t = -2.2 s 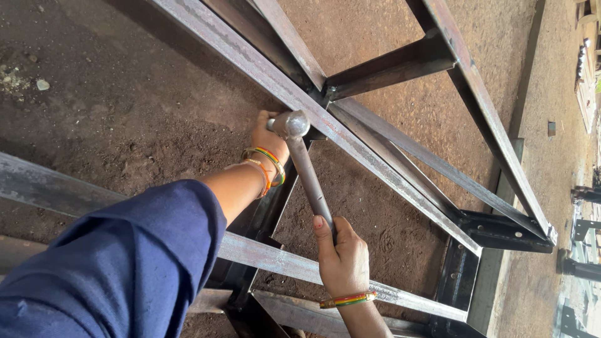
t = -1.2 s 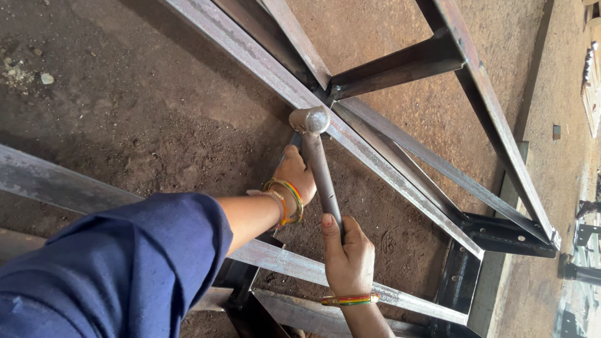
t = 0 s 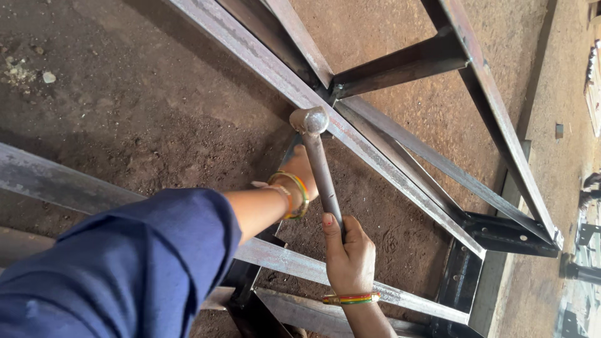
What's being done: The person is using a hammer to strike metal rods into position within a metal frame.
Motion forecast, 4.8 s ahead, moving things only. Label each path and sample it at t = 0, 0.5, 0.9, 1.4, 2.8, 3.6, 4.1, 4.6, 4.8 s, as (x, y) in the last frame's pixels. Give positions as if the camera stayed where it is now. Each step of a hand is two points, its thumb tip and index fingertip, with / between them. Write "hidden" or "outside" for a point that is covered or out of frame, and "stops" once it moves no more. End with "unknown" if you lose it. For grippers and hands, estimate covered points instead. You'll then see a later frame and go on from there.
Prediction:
metal hammer: (322, 175) (320, 180) (311, 180) (315, 179) (364, 218) (327, 245) (336, 232) (333, 238) (329, 255)
short steel chisel rod: (300, 159) (299, 173) (295, 168) (290, 162) (293, 155) (298, 159) (299, 160) stops
left hand: (324, 166)/(303, 159) (306, 195)/(290, 190) (310, 179)/(280, 168) (301, 178)/(284, 173) (298, 150)/(298, 164) (301, 157)/(301, 169) (303, 159)/(305, 173) (304, 164)/(301, 173) (304, 168)/(302, 174)
right hand: (327, 216)/(331, 235) (325, 219)/(332, 236) (321, 220)/(329, 234) (322, 218)/(329, 233) (375, 250)/(382, 254) (343, 257)/(361, 256) (349, 253)/(366, 256) (345, 252)/(366, 257) (345, 261)/(367, 260)

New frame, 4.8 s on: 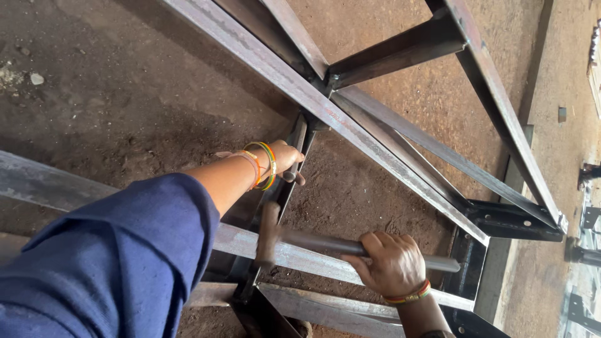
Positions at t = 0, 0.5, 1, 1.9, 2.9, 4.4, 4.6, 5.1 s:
metal hammer: (327, 244) (325, 232) (319, 242) (412, 214) (417, 231) outside outside outside
short steel chisel rod: (297, 153) (292, 151) (289, 140) (248, 161) (252, 173) outside (194, 315) (210, 245)
left hand: (301, 157)/(299, 164) (298, 155)/(296, 164) (291, 168)/(276, 171) (246, 156)/(231, 152) (248, 167)/(241, 158) outside (195, 325)/(179, 294) (217, 256)/(209, 235)
right hand: (343, 250)/(365, 249) (336, 246)/(357, 248) (334, 257)/(359, 251) (424, 241)/(442, 253) (434, 269)/(458, 277) outside outside outside

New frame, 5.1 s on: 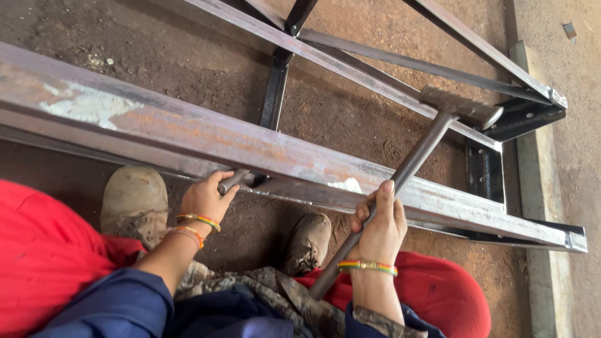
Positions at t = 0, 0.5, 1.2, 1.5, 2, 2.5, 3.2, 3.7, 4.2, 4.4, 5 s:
metal hammer: (409, 165) (382, 144) (375, 140) (375, 142) (377, 142) (377, 143) (351, 202) (293, 242) (295, 233) (297, 237) (279, 260)
short steel chisel rod: (232, 180) (245, 167) (265, 161) stops
left hand: (238, 187)/(230, 175) (249, 174)/(246, 170) (264, 176)/(264, 164) (264, 178)/(266, 166) (263, 174)/(264, 162) (270, 178)/(268, 164) (271, 172)/(274, 161) (263, 177)/(261, 164) (262, 186)/(261, 168) (264, 179)/(269, 165) (266, 182)/(268, 168)
right hand: (393, 183)/(378, 197) (372, 167)/(361, 177) (364, 164)/(354, 175) (364, 165)/(354, 177) (365, 167)/(355, 179) (365, 167)/(356, 179) (341, 220)/(344, 228) (307, 254)/(322, 239) (306, 247)/(320, 240) (308, 252)/(320, 240) (297, 264)/(312, 249)

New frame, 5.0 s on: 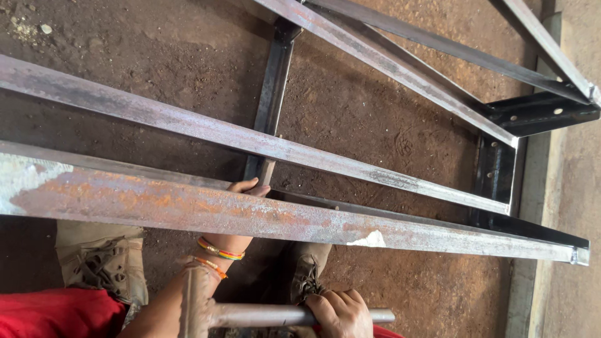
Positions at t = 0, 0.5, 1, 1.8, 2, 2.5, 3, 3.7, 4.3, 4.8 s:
metal hammer: (270, 315) (279, 310) (286, 303) (280, 305) (280, 302) (289, 285) (290, 280) (335, 304) (348, 331) (353, 309)
short steel chisel rod: (264, 177) (263, 176) (253, 175) (271, 180) (270, 180) (268, 179) (263, 182) (140, 183) (321, 294) (334, 227)
left hand: (261, 207)/(264, 190) (263, 199)/(269, 183) (253, 199)/(256, 185) (268, 201)/(271, 182) (267, 203)/(270, 183) (265, 203)/(271, 181) (262, 198)/(264, 181) (177, 175)/(157, 167) (316, 284)/(331, 284) (328, 232)/(341, 227)
right hand: (292, 325)/(312, 300) (307, 315)/(323, 296) (305, 312)/(324, 293) (300, 313)/(322, 291) (301, 313)/(324, 291) (311, 298)/(326, 280) (308, 299)/(325, 284) (339, 315)/(353, 318) (338, 330)/(340, 328) (345, 316)/(354, 319)

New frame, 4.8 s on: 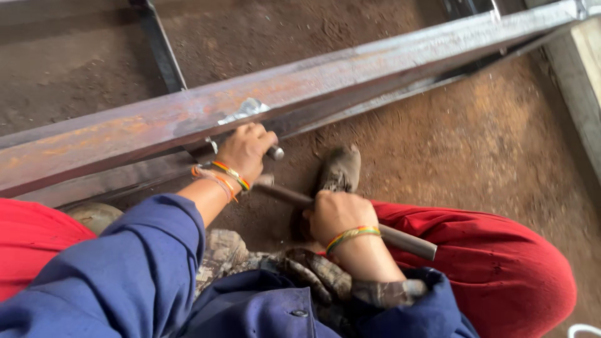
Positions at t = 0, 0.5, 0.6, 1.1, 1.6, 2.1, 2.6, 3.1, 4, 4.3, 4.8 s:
metal hammer: (315, 204) (333, 166) (331, 157) (315, 168) (328, 164) (325, 165) (328, 166) (323, 168) (291, 177) (331, 172) (328, 169)
short steel chisel rod: (267, 148) (270, 137) (271, 133) (268, 133) (272, 133) (266, 131) (264, 132) (265, 132) (266, 134) (266, 135) (261, 130)
left hand: (265, 156)/(272, 145) (262, 132)/(269, 129) (262, 129)/(268, 127) (261, 129)/(266, 126) (270, 125)/(271, 120) (263, 123)/(263, 119) (258, 126)/(261, 123) (258, 128)/(263, 125) (265, 112)/(258, 106) (263, 125)/(265, 123) (253, 125)/(257, 124)
right hand: (307, 212)/(324, 213) (339, 178)/(336, 191) (327, 169)/(326, 178) (303, 162)/(306, 177) (313, 161)/(314, 176) (311, 162)/(313, 175) (314, 162)/(315, 174) (310, 164)/(312, 175) (276, 185)/(277, 197) (317, 167)/(316, 179) (314, 165)/(314, 176)

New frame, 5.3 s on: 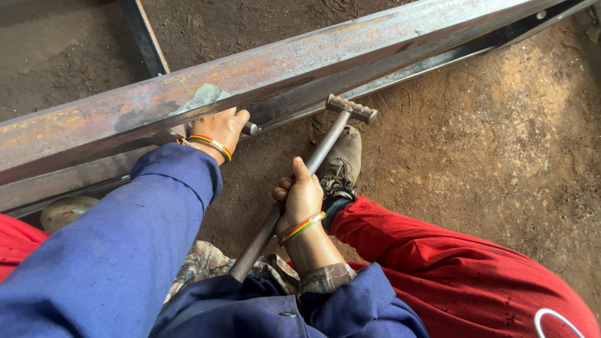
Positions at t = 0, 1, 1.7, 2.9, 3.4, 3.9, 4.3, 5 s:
metal hammer: (313, 164) (297, 172) (266, 172) (300, 164) (305, 166) (305, 174) (299, 174) (293, 185)
short steel chisel rod: (244, 128) (241, 122) (242, 116) (242, 129) (249, 198) (209, 129) (242, 144) (214, 207)
left hand: (237, 122)/(242, 120) (234, 116)/(236, 115) (236, 100)/(230, 99) (234, 122)/(236, 118) (238, 198)/(250, 185) (221, 124)/(208, 123) (249, 138)/(239, 135) (214, 215)/(219, 204)
right hand: (299, 159)/(298, 171) (279, 170)/(280, 182) (250, 182)/(254, 192) (280, 165)/(282, 176) (288, 162)/(289, 173) (291, 170)/(293, 181) (287, 173)/(291, 183) (282, 187)/(280, 193)

